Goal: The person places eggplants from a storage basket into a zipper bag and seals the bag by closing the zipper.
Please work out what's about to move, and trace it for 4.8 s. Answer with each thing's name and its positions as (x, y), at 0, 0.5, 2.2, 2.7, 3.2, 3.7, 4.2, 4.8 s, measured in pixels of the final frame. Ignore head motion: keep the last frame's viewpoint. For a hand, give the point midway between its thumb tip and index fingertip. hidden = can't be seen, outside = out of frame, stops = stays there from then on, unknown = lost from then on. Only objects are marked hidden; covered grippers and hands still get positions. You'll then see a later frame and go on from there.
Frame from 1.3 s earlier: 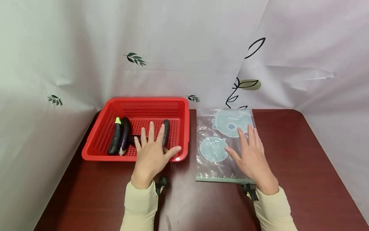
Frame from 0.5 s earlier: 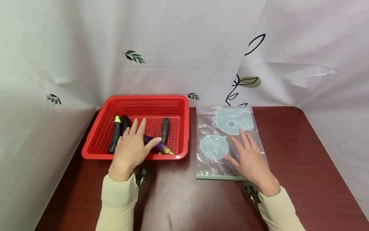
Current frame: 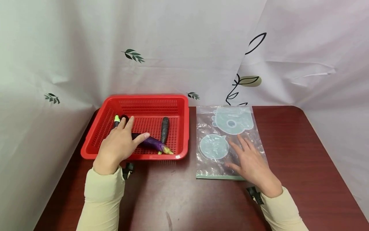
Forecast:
left hand: (137, 125) (129, 119) (122, 128) (122, 131) (123, 133) (124, 134) (123, 132) (124, 128)
right hand: (226, 154) (227, 162) (229, 173) (231, 175) (230, 176) (233, 176) (233, 173) (234, 169)

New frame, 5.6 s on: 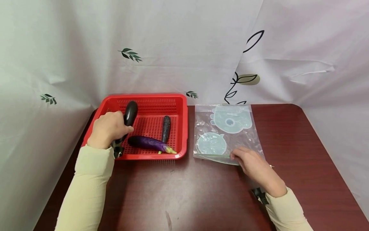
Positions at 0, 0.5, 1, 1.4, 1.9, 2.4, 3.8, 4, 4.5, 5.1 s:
long dark purple eggplant: (127, 120) (130, 121) (137, 123) (144, 124) (155, 126) (167, 132) (196, 154) (198, 155) (200, 156) (202, 157)
left hand: (123, 128) (124, 130) (131, 132) (137, 132) (145, 133) (160, 138) (186, 158) (188, 158) (191, 159) (195, 158)
right hand: (232, 161) (232, 160) (231, 160) (231, 159) (231, 158) (231, 157) (229, 154) (229, 154) (233, 146) (233, 144)

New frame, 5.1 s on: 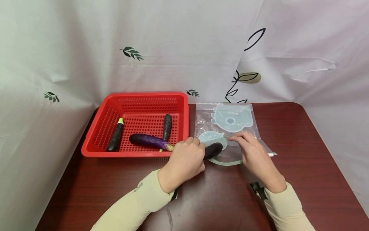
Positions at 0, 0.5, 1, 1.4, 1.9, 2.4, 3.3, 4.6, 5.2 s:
long dark purple eggplant: (203, 155) (205, 157) (207, 157) (209, 156) (211, 153) (213, 149) (217, 143) stops
left hand: (196, 155) (202, 154) (206, 154) (208, 156) (214, 155) (217, 157) (219, 149) (221, 162) (217, 163)

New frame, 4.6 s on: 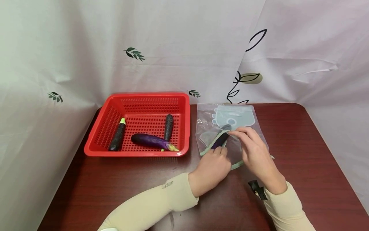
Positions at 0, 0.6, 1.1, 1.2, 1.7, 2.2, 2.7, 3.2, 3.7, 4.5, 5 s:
left hand: (222, 162) (218, 163) (203, 157) (199, 155) (181, 144) (165, 134) (152, 124) (138, 119) (131, 118) (122, 122) (120, 130)

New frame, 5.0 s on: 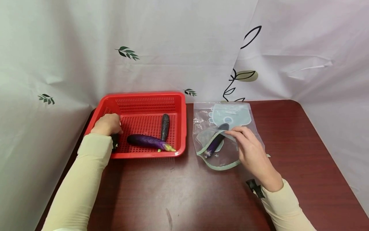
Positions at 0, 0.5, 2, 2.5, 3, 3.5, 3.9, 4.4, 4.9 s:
dark eggplant with bright green stem: hidden (115, 135) (115, 132) (117, 127) (120, 122) (122, 119) (128, 119) (134, 121) (139, 125)
left hand: (115, 132) (116, 133) (115, 128) (117, 119) (120, 115) (122, 113) (127, 114) (134, 115) (140, 119)

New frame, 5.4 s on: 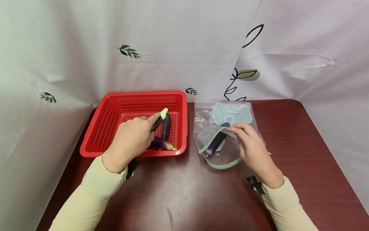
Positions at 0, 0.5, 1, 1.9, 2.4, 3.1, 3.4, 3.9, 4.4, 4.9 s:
dark eggplant with bright green stem: (151, 128) (160, 134) (171, 141) (192, 151) (201, 154) (209, 156) (213, 156) (217, 156) (220, 154) (222, 152)
left hand: (153, 123) (162, 130) (173, 136) (194, 147) (203, 150) (210, 152) (214, 154) (218, 158) (220, 158) (224, 159)

